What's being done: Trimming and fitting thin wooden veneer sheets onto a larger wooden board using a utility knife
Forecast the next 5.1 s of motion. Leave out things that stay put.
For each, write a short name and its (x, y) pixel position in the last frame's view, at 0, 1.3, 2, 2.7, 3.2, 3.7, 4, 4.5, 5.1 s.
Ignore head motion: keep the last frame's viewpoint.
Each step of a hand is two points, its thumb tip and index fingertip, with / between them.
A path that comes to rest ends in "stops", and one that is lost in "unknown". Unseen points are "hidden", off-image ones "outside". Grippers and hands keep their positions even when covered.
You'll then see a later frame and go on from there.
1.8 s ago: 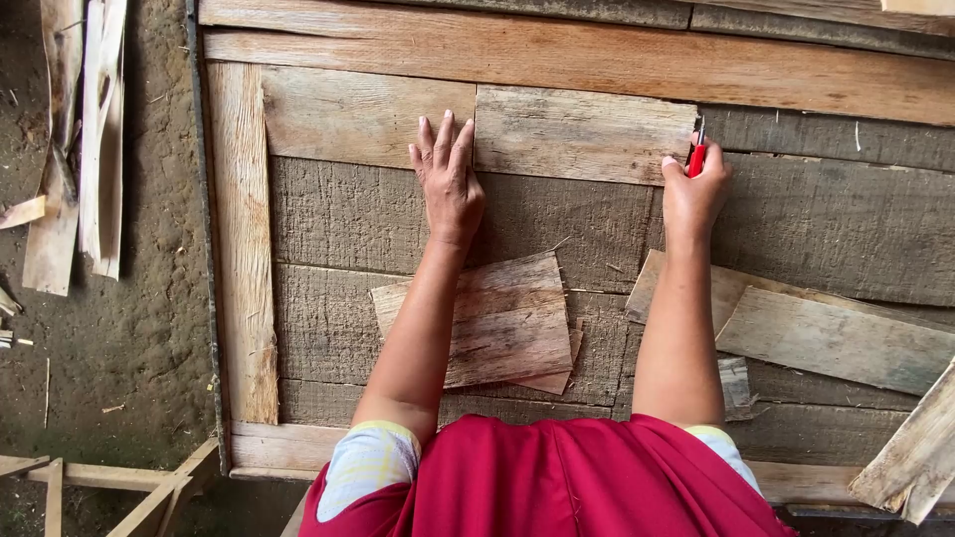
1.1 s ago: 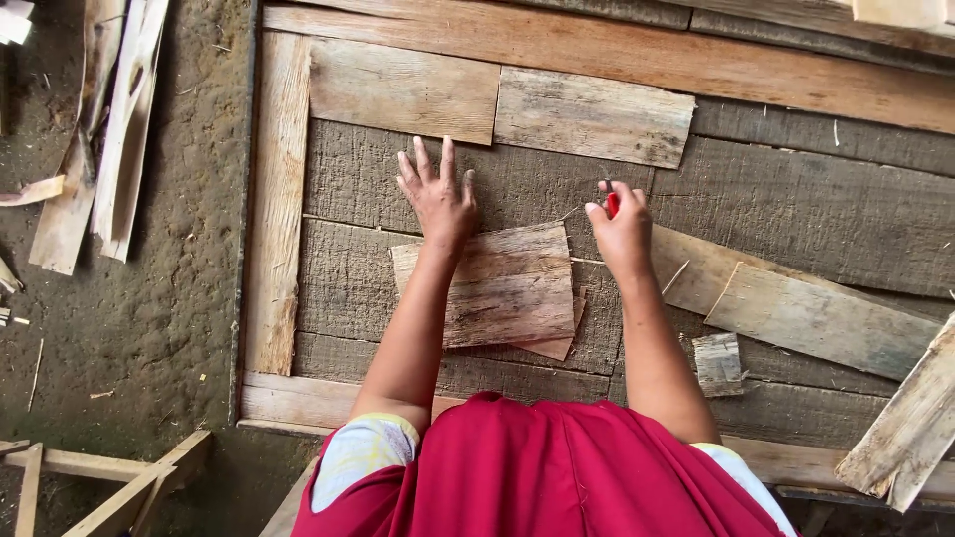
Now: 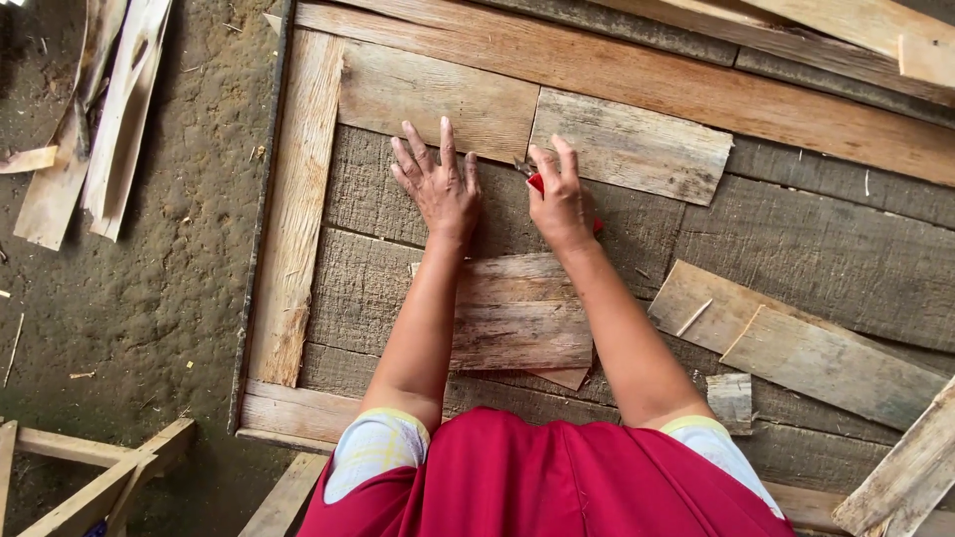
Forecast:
red utility knife: (540, 185) (684, 189) (729, 192) (726, 194) (723, 194) (721, 195) (720, 195) (716, 217) (631, 281)
whitish-grey short veneer sheet: (630, 146) (633, 145) (633, 143) (633, 141) (632, 141) (630, 141) (630, 141) (668, 151) (668, 151)
dark-speckled short veneer sheet: (504, 334) (504, 334) (504, 334) (504, 334) (504, 334) (504, 334) (504, 334) (504, 334) (547, 302)
left hand: (469, 153)/(445, 119) (500, 138)/(492, 106) (509, 159)/(537, 129) (512, 157)/(537, 129) (536, 152)/(536, 129) (536, 152)/(537, 133) (537, 153)/(537, 134) (511, 167)/(532, 135) (451, 252)/(429, 243)
right hand: (535, 175)/(533, 147) (674, 179)/(687, 167) (702, 190)/(727, 175) (701, 194)/(726, 178) (699, 196)/(726, 180) (698, 195)/(726, 180) (697, 195)/(724, 180) (700, 209)/(713, 196) (613, 292)/(627, 289)

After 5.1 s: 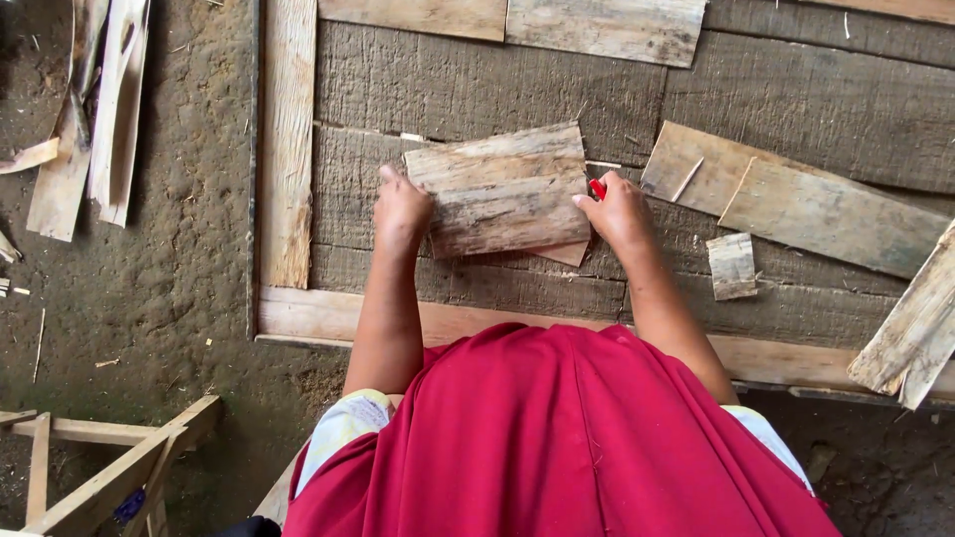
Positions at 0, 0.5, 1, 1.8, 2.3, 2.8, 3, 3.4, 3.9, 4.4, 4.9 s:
red utility knife: (598, 189) (650, 211) (824, 228) (892, 125) (886, 100) (885, 94) (885, 91) (880, 79) (871, 79) (888, 95) (653, 170)
dark-speckled short veneer sheet: (504, 213) (554, 204) (773, 216) (827, 74) (844, 45) (850, 37) (853, 34) (851, 33) (855, 32) (841, 76) (841, 76)
tan streaked short veneer sheet: (494, 157) (494, 157) (494, 157) (494, 157) (494, 157) (494, 157) (494, 157) (494, 157) (494, 157) (494, 157) (507, 200)
left hand: (416, 186)/(394, 181) (467, 184)/(449, 179) (639, 168)/(639, 145) (662, 99)/(679, 64) (675, 87)/(691, 57) (676, 88)/(693, 54) (689, 98)/(695, 54) (692, 97)/(694, 55) (691, 97)/(693, 54) (650, 124)/(656, 83) (541, 186)/(532, 156)
right hand: (581, 203)/(597, 199) (629, 204)/(638, 193) (804, 208)/(818, 187) (882, 103)/(904, 83) (868, 83)/(889, 61) (868, 79)/(886, 59) (866, 80)/(884, 58) (854, 84)/(870, 61) (840, 88)/(863, 63) (859, 98)/(880, 80) (637, 180)/(638, 164)

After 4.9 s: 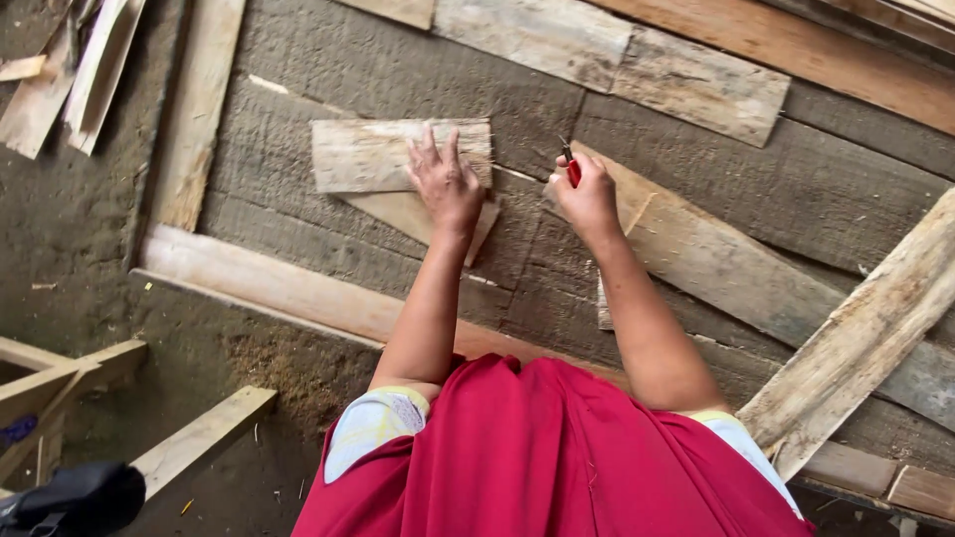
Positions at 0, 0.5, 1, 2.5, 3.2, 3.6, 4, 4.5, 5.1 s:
red utility knife: (573, 173) (545, 177) (699, 218) (859, 214) (871, 193) (876, 183) (878, 184) (863, 186) (866, 187)
tan streaked short veneer sheet: (400, 155) (438, 167) (598, 188) (834, 125) (832, 113) (827, 113) (824, 116) (811, 119) (809, 121)
left hand: (466, 168)/(458, 134) (386, 174)/(356, 150) (509, 162)/(495, 132) (683, 139)/(714, 98) (700, 138)/(719, 97) (701, 139)/(719, 98) (696, 138)/(715, 98) (695, 139)/(715, 99) (682, 140)/(713, 100)
right hand: (556, 180)/(560, 165) (521, 185)/(536, 176) (681, 208)/(692, 195) (868, 189)/(888, 178) (868, 174)/(887, 168) (859, 174)/(880, 167) (860, 177)/(883, 168) (834, 178)/(861, 174) (835, 180)/(863, 175)

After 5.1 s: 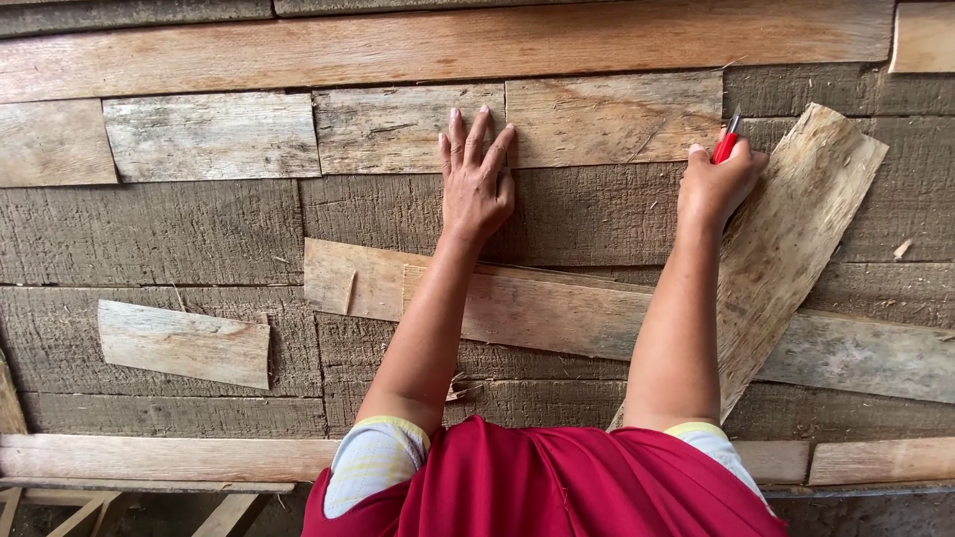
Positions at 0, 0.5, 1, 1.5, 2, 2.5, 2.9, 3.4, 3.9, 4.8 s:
red utility knife: (725, 148) (726, 148) (723, 148) (722, 157) (504, 254) (355, 332) (354, 326) (467, 300) (708, 308) (867, 357)
tan streaked short veneer sheet: (613, 119) (613, 118) (611, 119) (488, 112) stops
tan short veneer sheet with blue-grey edge: (184, 345) (184, 345) (184, 345) (184, 345) (184, 345) (184, 345) (222, 335) (297, 297) (582, 299) (877, 275)
long wide rough veneer sheet with split end: (761, 264) (761, 264) (761, 264) (761, 264) (761, 264) (761, 264) (761, 264) (761, 264) (761, 264) (645, 285)
left hand: (503, 173)/(513, 126) (499, 183)/(514, 129) (508, 180)/(511, 127) (500, 179)/(501, 122) (463, 245)/(474, 218) (258, 314)/(240, 291) (192, 294)/(163, 290) (247, 243)/(238, 225) (482, 238)/(475, 220) (631, 267)/(617, 263)
right hand: (693, 148)/(719, 135) (698, 149)/(724, 134) (692, 150)/(724, 134) (710, 147)/(727, 134) (489, 263)/(493, 248) (333, 337)/(338, 324) (331, 319)/(351, 307) (449, 285)/(459, 264) (688, 303)/(688, 294) (893, 329)/(914, 316)

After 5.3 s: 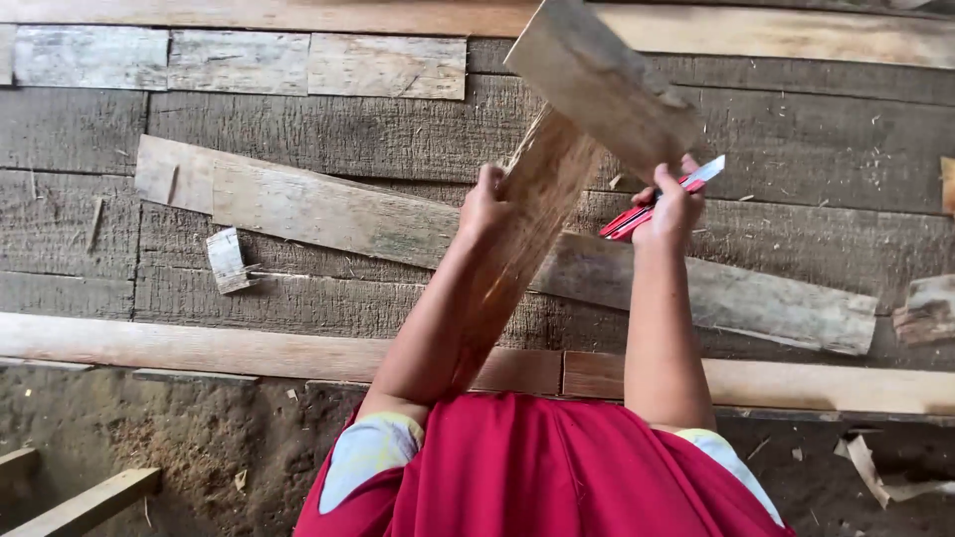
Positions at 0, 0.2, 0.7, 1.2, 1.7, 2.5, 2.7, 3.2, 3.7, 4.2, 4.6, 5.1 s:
red utility knife: (660, 200) (711, 167) (624, 145) (597, 96) (591, 74) (583, 41) (573, 38) (580, 34) (589, 45) (589, 41) (583, 33) (562, 23)
tan short veneer sheet with blue-grey edge: (604, 90) (647, 52) (526, 85) (487, 31) (483, 19) (478, 13) (477, 12) (476, 9) (480, 17) (477, 15) (473, 7) (473, 8)
long wide rough veneer sheet with split end: (519, 239) (499, 224) (459, 281) stops
left hand: (518, 205)/(511, 177) (501, 196)/(535, 169) (429, 161)/(438, 136) (419, 88)/(421, 52) (430, 74)/(428, 52) (429, 72)/(426, 48) (429, 71)/(427, 47) (428, 69)/(426, 44) (428, 71)/(426, 46) stops
right hand: (665, 163)/(688, 156) (717, 128)/(749, 118) (615, 119)/(630, 104) (583, 77)/(595, 64) (569, 79)/(583, 65) (582, 46)/(583, 36) (575, 39)/(575, 28) (579, 38)/(579, 25) (578, 55)/(587, 36) (574, 54)/(584, 31) (564, 39)/(579, 18) (550, 22)/outside

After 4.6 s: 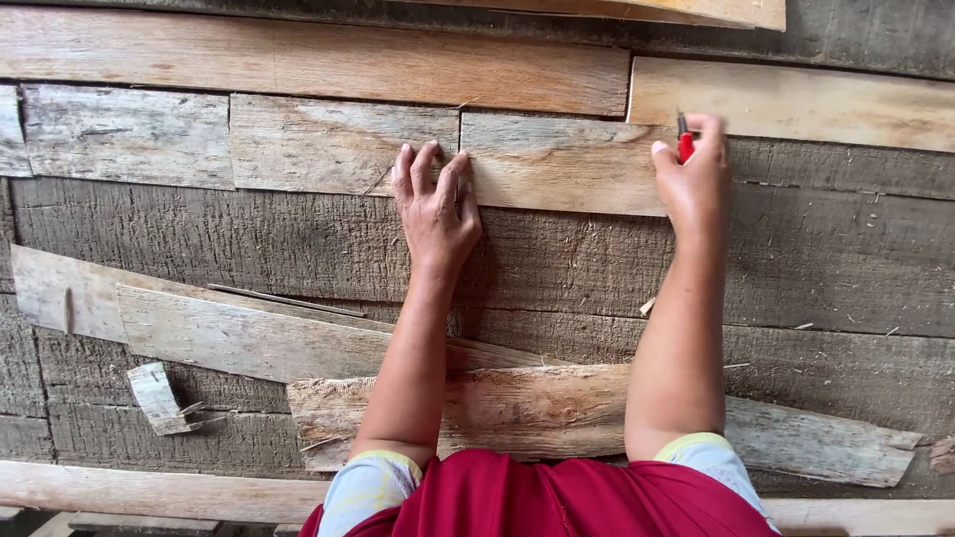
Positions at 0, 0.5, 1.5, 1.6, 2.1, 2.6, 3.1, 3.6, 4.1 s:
red utility knife: (685, 148) (671, 154) (655, 146) (652, 148) (652, 143) (659, 147) (657, 148) (673, 149) (676, 152)
left hand: (468, 188)/(467, 160) (466, 191)/(467, 162) (464, 192)/(463, 163) (464, 192)/(463, 163) (481, 199)/(468, 156) (490, 205)/(469, 156) stops
right hand: (657, 150)/(682, 123) (654, 152)/(679, 118) (633, 176)/(666, 117) (619, 184)/(664, 116) (626, 186)/(665, 118) (654, 170)/(671, 122) (647, 170)/(668, 122) (652, 172)/(688, 118) (651, 175)/(694, 126)

